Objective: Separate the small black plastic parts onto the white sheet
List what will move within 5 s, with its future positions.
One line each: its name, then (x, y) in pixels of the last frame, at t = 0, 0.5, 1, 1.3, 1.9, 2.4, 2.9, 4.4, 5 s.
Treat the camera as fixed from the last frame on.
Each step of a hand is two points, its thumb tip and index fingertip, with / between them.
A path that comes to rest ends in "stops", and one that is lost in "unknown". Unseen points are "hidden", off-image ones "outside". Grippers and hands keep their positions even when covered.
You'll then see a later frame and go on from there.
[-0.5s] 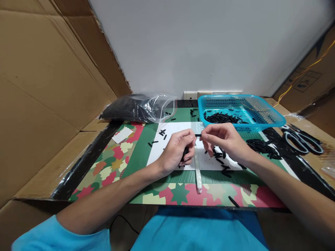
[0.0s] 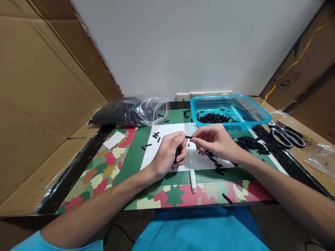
small black plastic part: (188, 137) (189, 137) (189, 137) (189, 137) (190, 137) (208, 115) hidden hidden hidden
left hand: (188, 133)/(182, 147) (189, 136)/(183, 145) (189, 136)/(182, 147) (189, 136)/(182, 148) (189, 135)/(184, 149) (185, 132)/(186, 145) (192, 135)/(193, 148) (192, 134)/(187, 149) (190, 133)/(188, 147)
right hand: (190, 144)/(192, 146) (192, 142)/(192, 144) (194, 139)/(193, 143) (194, 139)/(193, 143) (194, 140)/(193, 142) (212, 119)/(210, 120) (187, 158)/(186, 162) (192, 138)/(193, 139) (193, 137)/(194, 138)

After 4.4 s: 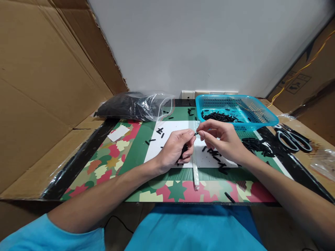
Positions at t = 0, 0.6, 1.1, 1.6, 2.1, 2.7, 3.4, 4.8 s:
handful of small black plastic parts: (184, 151) (183, 150) (182, 148) (182, 148) (182, 148) (182, 150) (182, 150) (185, 158)
left hand: (198, 129)/(192, 145) (196, 129)/(193, 143) (195, 128)/(187, 142) (195, 128)/(188, 144) (194, 128)/(188, 144) (194, 129)/(190, 146) (195, 130)/(191, 146) (191, 129)/(194, 143)
right hand: (198, 134)/(198, 135) (199, 133)/(199, 134) (198, 135)/(198, 131) (199, 135)/(199, 136) (199, 136)/(199, 138) (197, 137)/(198, 142) (199, 134)/(198, 134) (187, 153)/(187, 155)

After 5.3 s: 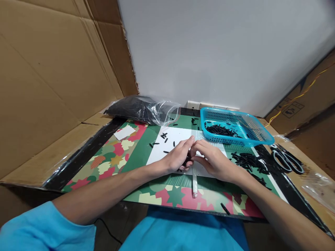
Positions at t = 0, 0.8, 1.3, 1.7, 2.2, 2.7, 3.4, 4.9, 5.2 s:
handful of small black plastic parts: (187, 159) (188, 152) (188, 156) stops
left hand: (198, 134)/(196, 151) (202, 136)/(192, 148) (200, 139)/(197, 150) (201, 139)/(198, 151) (204, 139)/(199, 149) (205, 141)/(199, 145) (203, 139)/(198, 145) stops
right hand: (194, 155)/(194, 160) (202, 144)/(203, 146) (204, 143)/(204, 143) stops

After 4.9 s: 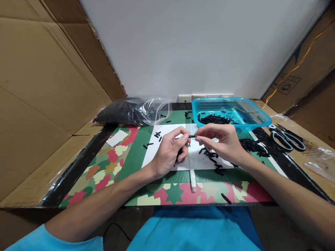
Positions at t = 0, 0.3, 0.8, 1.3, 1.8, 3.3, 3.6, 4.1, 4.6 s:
small black plastic part: (192, 136) (193, 135) (194, 136) (195, 136) (194, 137) (195, 138) (196, 139) (196, 146) (197, 148)
left hand: (189, 133)/(187, 143) (190, 134)/(189, 141) (192, 134)/(191, 145) (193, 136)/(191, 145) (195, 138)/(191, 147) (195, 140)/(191, 148) (196, 142)/(191, 149) (200, 147)/(191, 154) (199, 147)/(193, 155)
right hand: (195, 140)/(195, 139) (195, 139)/(195, 136) (196, 139)/(195, 137) (199, 136)/(197, 139) (199, 137)/(197, 139) (195, 141)/(200, 138) (197, 141)/(198, 140) (196, 147)/(199, 147) (196, 154)/(202, 152)

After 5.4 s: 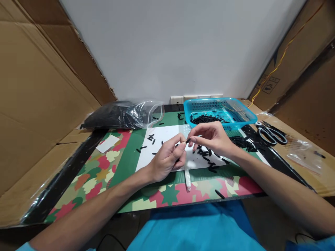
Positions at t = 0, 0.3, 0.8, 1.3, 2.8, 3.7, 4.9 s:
handful of small black plastic parts: hidden hidden hidden hidden (171, 156) (174, 168) hidden
small black plastic part: hidden hidden hidden hidden hidden (190, 155) (213, 169)
left hand: (187, 143)/(182, 150) (187, 142)/(182, 150) (190, 147)/(183, 155) (182, 153)/(185, 155) (179, 134)/(183, 143) (194, 146)/(190, 154) (212, 171)/(207, 184)
right hand: (188, 142)/(189, 141) (189, 142)/(188, 146) (188, 143)/(192, 151) (186, 150)/(193, 157) (196, 131)/(192, 127) (197, 154)/(194, 157) (213, 174)/(210, 171)

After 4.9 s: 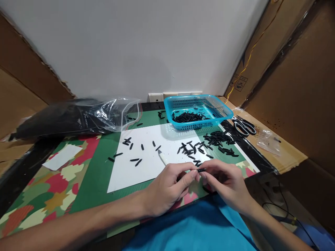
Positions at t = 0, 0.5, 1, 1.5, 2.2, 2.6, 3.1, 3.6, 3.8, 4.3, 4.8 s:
handful of small black plastic parts: hidden (180, 176) hidden hidden (180, 183) (180, 181) (174, 181) (161, 170) (162, 172) (162, 173) (163, 163)
small black plastic part: (201, 170) (200, 168) (199, 168) (199, 167) (196, 166) (195, 165) (204, 121) hidden hidden hidden hidden
left hand: (201, 172)/(196, 187) (200, 169)/(196, 182) (200, 168)/(195, 183) (198, 164)/(193, 182) (199, 162)/(188, 180) (197, 161)/(185, 178) (187, 151)/(186, 176) (171, 137)/(167, 155) (172, 139)/(167, 155) (171, 139)/(167, 156) (171, 145)/(167, 155)
right hand: (201, 175)/(198, 173) (203, 169)/(200, 170) (203, 169)/(201, 173) (202, 167)/(202, 176) (202, 164)/(202, 177) (201, 168)/(197, 167) (207, 125)/(208, 128) (176, 195)/(174, 193) (170, 194)/(166, 190) (167, 206)/(164, 198) (161, 182)/(162, 183)

